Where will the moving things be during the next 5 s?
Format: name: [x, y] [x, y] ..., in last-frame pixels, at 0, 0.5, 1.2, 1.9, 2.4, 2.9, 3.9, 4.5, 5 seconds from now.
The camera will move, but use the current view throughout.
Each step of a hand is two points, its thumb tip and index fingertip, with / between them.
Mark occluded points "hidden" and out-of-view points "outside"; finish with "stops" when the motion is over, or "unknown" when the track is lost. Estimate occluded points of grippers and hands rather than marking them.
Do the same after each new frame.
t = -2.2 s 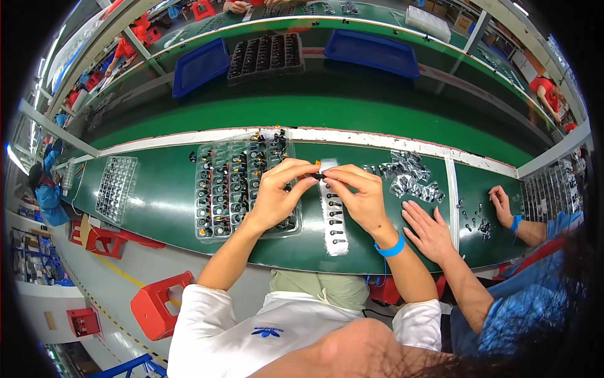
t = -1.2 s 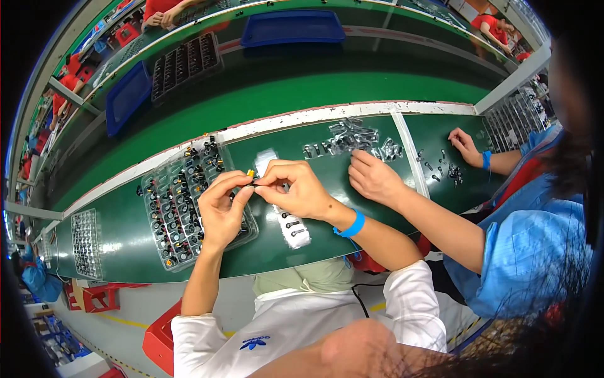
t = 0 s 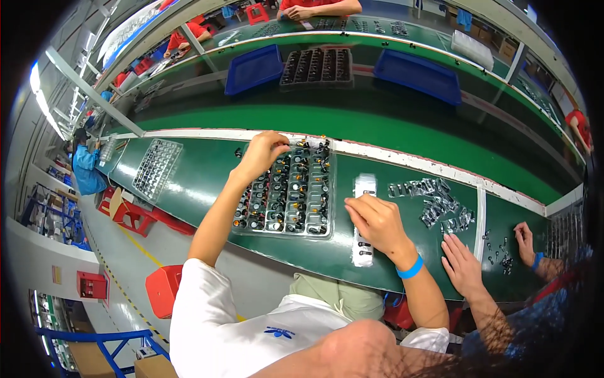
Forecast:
small black stem cover: hidden hidden hidden hidden hidden [339, 182] [406, 156] [431, 158] [408, 169]
left hand: [288, 149]/[287, 142] [281, 147]/[282, 135] [400, 100]/[406, 91] [376, 74]/[377, 76] [370, 65]/[377, 65] [316, 176]/[323, 155] [312, 238]/[320, 204] [300, 246]/[309, 226] [326, 247]/[336, 224]
right hand: [350, 208]/[351, 203] [336, 218]/[339, 212] [356, 230]/[347, 212] [359, 227]/[349, 206] [348, 213]/[349, 199] [344, 196]/[338, 183] [407, 160]/[405, 152] [433, 166]/[430, 157] [412, 179]/[409, 170]

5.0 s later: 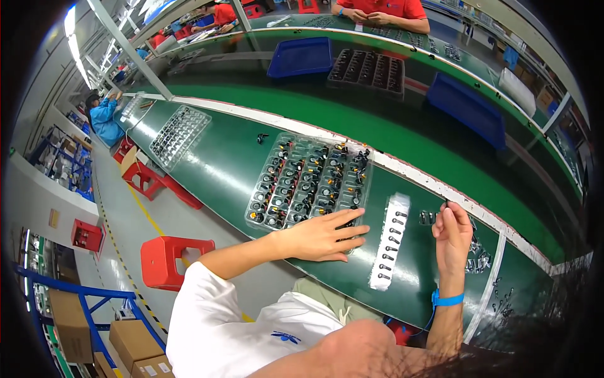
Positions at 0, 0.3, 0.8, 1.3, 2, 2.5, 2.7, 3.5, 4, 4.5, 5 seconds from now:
black earbud with orange tab: hidden hidden [307, 159] [305, 145] [391, 203] [398, 214] [398, 216] [387, 219] [386, 231] [384, 233] [395, 221]
small black stem cover: [446, 202] [440, 202] [417, 214] [395, 219] [402, 213] [402, 219] [402, 221] [390, 224] [388, 234] [386, 237] hidden
left hand: [345, 261]/[362, 240] [322, 203]/[331, 188] [301, 165]/[309, 155] [302, 149]/[306, 135] [379, 206]/[388, 196] [386, 217]/[394, 200] [387, 220]/[397, 204] [378, 222]/[385, 209] [377, 233]/[383, 224] [373, 233]/[382, 225] [386, 226]/[400, 211]
right hand: [447, 213]/[447, 203] [441, 212]/[440, 202] [418, 223]/[417, 214] [402, 227]/[401, 219] [404, 222]/[408, 213] [405, 227]/[407, 218] [405, 229]/[406, 220] [391, 234]/[397, 224] [385, 243]/[391, 234] [384, 246]/[390, 240] [396, 234]/[396, 228]

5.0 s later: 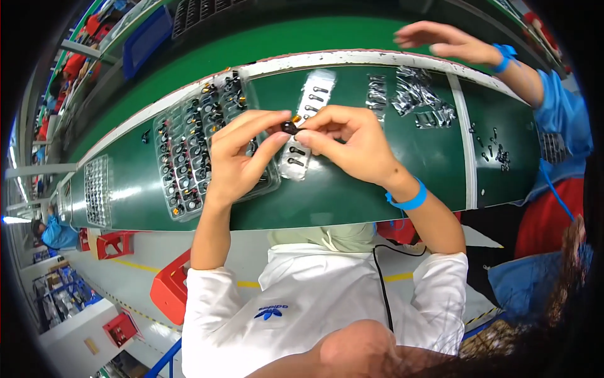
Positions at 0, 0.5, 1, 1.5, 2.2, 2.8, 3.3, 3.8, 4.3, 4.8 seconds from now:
black earbud with orange tab: [291, 127] [289, 132] [293, 135] [282, 136] [279, 134] [268, 132] [234, 121] [252, 129] [269, 129] [274, 135]
crinkled clear plastic strip: [435, 118] [435, 118] [435, 118] [435, 118] [435, 118] [435, 118] [435, 118] [434, 133] [437, 146] [437, 146]
small clear plastic piece: hidden hidden hidden hidden hidden hidden hidden [400, 103] [414, 79] [463, 53]
left hand: [285, 138]/[286, 114] [287, 143]/[287, 120] [290, 150]/[290, 127] [278, 147]/[278, 131] [275, 142]/[274, 126] [257, 135]/[260, 120] [222, 127]/[229, 104] [242, 132]/[248, 116] [258, 131]/[263, 117] [266, 138]/[271, 122]
right hand: [301, 139]/[299, 132] [302, 140]/[297, 136] [305, 148]/[303, 137] [295, 148]/[294, 139] [292, 146]/[293, 139] [282, 150]/[293, 144] [288, 158]/[297, 141] [409, 161]/[415, 142] [431, 90]/[427, 73] [471, 64]/[471, 51]

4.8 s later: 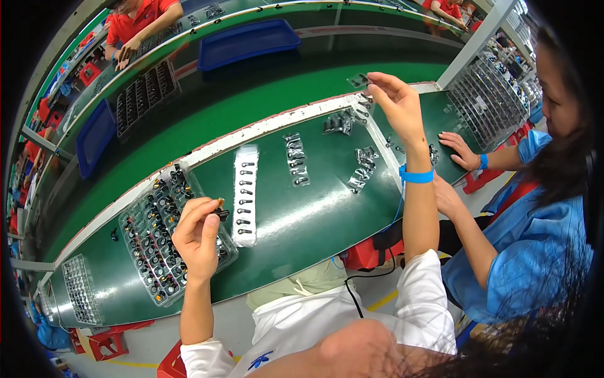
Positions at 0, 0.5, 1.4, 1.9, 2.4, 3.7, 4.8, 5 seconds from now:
black earbud with orange tab: [221, 212] [223, 211] [216, 210] [204, 206] [190, 203] stops
white strip of black covers: [245, 196] [245, 196] [245, 196] [245, 196] [253, 214] [266, 219] [260, 217] [260, 215]
clear strip of black covers: [296, 159] [296, 159] [321, 104] [322, 154] stops
left hand: [215, 216]/[215, 202] [219, 215]/[219, 201] [207, 215]/[209, 201] [196, 213]/[196, 197] [182, 207]/[179, 193] [179, 205]/[175, 187] stops
right hand: [369, 87]/[367, 75] [310, 174]/[303, 157] [341, 83]/[336, 70] [309, 208]/[301, 192] [289, 282]/[275, 256] [296, 272]/[285, 262] [303, 245]/[277, 233] [305, 254]/[282, 243]

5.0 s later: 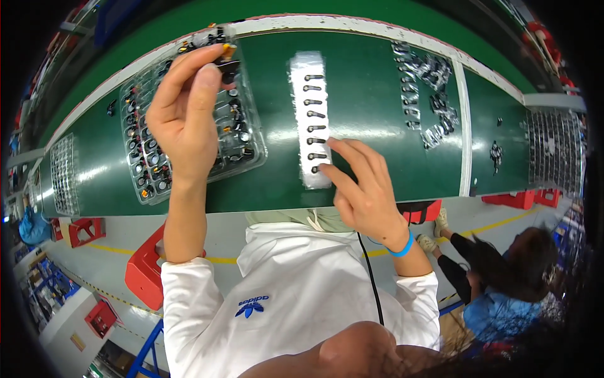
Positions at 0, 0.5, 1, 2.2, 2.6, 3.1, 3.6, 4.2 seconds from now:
black earbud with orange tab: [226, 66] [197, 64] [199, 28] [254, 77] [131, 72] [156, 62] [175, 57] [174, 61]
left hand: [205, 73]/[210, 48] [183, 62]/[194, 41] [171, 27]/[178, 10] [246, 89]/[242, 66] [127, 80]/[127, 65] [161, 68]/[155, 57] [172, 63]/[176, 50] [168, 68]/[170, 56]
right hand: [346, 186]/[327, 164] [278, 149]/[287, 135] [211, 57]/[220, 37] [313, 69]/[307, 56] [339, 51]/[334, 40] [330, 71]/[321, 62] [325, 78]/[316, 70] [320, 81]/[313, 75]

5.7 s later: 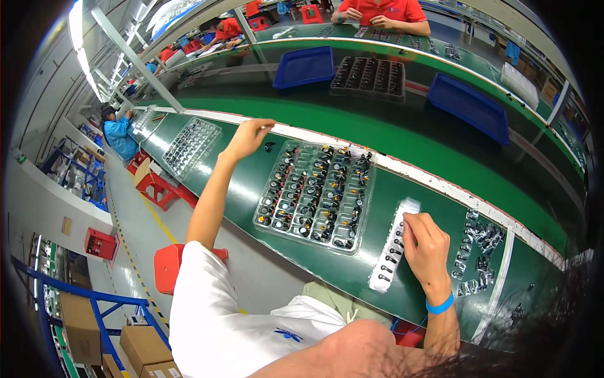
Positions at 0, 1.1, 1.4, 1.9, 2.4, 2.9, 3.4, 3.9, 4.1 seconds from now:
black earbud: [269, 146] [340, 173] [353, 182] [374, 196] [393, 210] [394, 221] stops
small black stem cover: [409, 218] [409, 218] [409, 218] [413, 217] [423, 208] [403, 214] [400, 215] [400, 218] [399, 221]
left hand: [269, 129]/[274, 122] [333, 174]/[342, 169] [410, 208]/[418, 199] [407, 204]/[417, 193] [389, 216]/[397, 191] [388, 226]/[399, 195] [390, 228]/[400, 201] [386, 228]/[400, 206] [385, 230]/[400, 209]
right hand: [410, 224]/[407, 218] [434, 210]/[436, 204] [412, 226]/[413, 221] [413, 223]/[414, 221] [421, 218]/[423, 212] [404, 234]/[406, 227] [404, 236]/[405, 228] [398, 234]/[402, 224] [398, 234]/[401, 225]

